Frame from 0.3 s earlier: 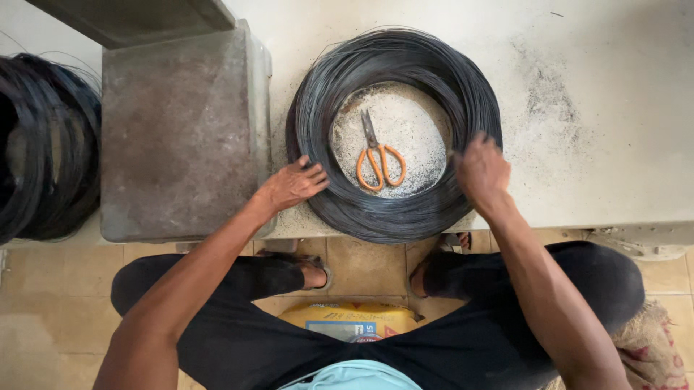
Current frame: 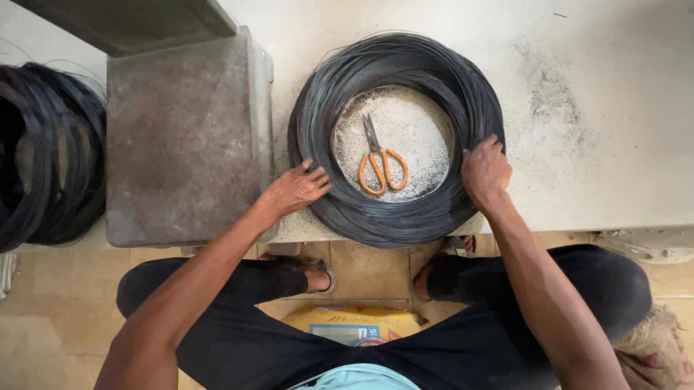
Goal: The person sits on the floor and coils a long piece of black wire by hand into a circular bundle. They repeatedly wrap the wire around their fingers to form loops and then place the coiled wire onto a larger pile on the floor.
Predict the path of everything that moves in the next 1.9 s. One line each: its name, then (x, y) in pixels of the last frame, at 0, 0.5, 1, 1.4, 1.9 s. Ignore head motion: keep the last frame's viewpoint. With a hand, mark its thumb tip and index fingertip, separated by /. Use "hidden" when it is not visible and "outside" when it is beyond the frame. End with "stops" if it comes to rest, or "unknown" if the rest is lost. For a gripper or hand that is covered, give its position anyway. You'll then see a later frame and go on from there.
left hand: (322, 192)/(323, 189) (323, 134)/(297, 133) (306, 144)/(301, 148) (311, 136)/(307, 142) (308, 133)/(306, 141)
right hand: (464, 152)/(492, 143) (471, 154)/(490, 152) (457, 145)/(485, 122) (348, 214)/(351, 189) (319, 187)/(329, 186)

